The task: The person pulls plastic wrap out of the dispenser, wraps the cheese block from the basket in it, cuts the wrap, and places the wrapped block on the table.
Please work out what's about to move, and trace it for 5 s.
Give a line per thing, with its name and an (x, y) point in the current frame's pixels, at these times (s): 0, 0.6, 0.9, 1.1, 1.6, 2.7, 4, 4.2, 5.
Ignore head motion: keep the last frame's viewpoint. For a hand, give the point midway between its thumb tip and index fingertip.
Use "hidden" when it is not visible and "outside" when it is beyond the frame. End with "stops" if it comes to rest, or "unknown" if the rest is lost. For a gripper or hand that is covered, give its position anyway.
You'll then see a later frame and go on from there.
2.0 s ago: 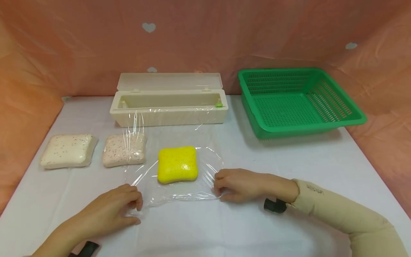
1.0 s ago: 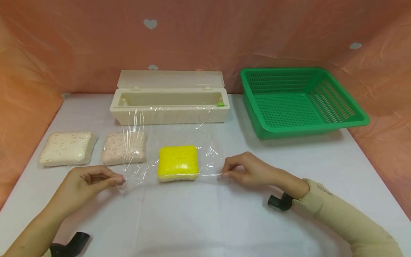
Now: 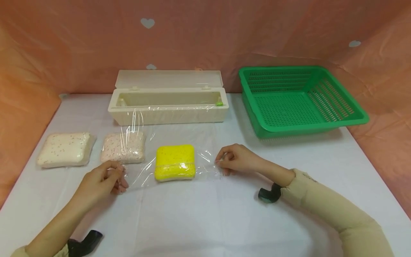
yellow cheese block: (175, 163) (175, 163) (176, 163) (177, 163) (178, 158) (177, 132) stops
clear plastic wrap sheet: (172, 148) (172, 147) (173, 146) (173, 146) (173, 140) (172, 130) stops
left hand: (120, 169) (152, 172) (161, 175) (162, 172) (166, 161) (160, 130) (130, 125) (133, 126) (119, 112)
right hand: (216, 165) (195, 171) (186, 177) (184, 173) (186, 155) (191, 127) (208, 130) (208, 131) (218, 117)

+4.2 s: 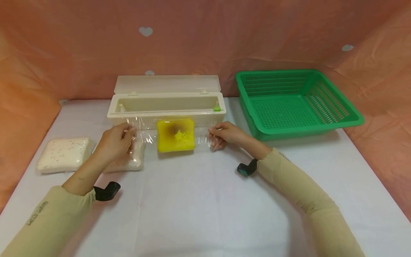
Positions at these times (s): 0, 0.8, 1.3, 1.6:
left hand: (132, 131) (119, 116) (166, 99) (183, 100)
right hand: (207, 134) (216, 120) (209, 115) (210, 115)

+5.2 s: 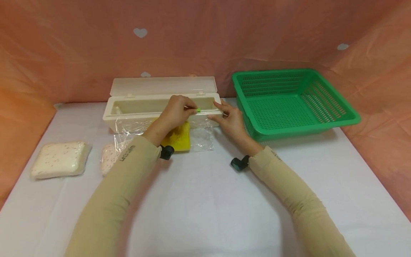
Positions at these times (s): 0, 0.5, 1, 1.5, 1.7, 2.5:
small green cutter slider: (198, 110) (187, 110) (173, 111) (165, 111) (155, 111) (129, 112)
left hand: (195, 110) (183, 110) (170, 111) (161, 112) (151, 111) (123, 113)

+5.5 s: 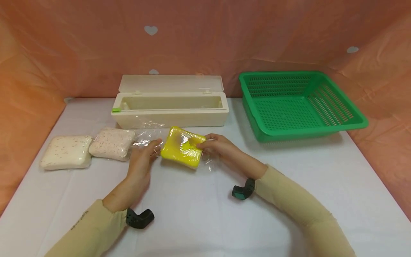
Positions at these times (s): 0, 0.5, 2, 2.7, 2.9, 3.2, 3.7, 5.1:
yellow cheese block: (184, 147) (190, 154) (192, 161) stops
clear plastic wrap sheet: (177, 146) (188, 153) (192, 163) (192, 171) (193, 173) (193, 172) (192, 171) (193, 163)
left hand: (149, 139) (174, 146) (182, 141) (184, 150) (186, 158) (186, 163) (179, 169) (187, 164)
right hand: (197, 144) (201, 159) (193, 138) (199, 143) (199, 150) (199, 156) (200, 167) (195, 167)

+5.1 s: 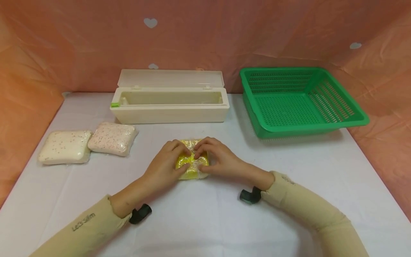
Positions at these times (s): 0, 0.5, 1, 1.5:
yellow cheese block: (192, 159) (193, 158) (195, 157) (186, 148)
clear plastic wrap sheet: (192, 159) (193, 158) (195, 157) (186, 148)
left hand: (187, 161) (193, 175) (188, 166) (168, 147)
right hand: (195, 163) (201, 144) (200, 147) (195, 139)

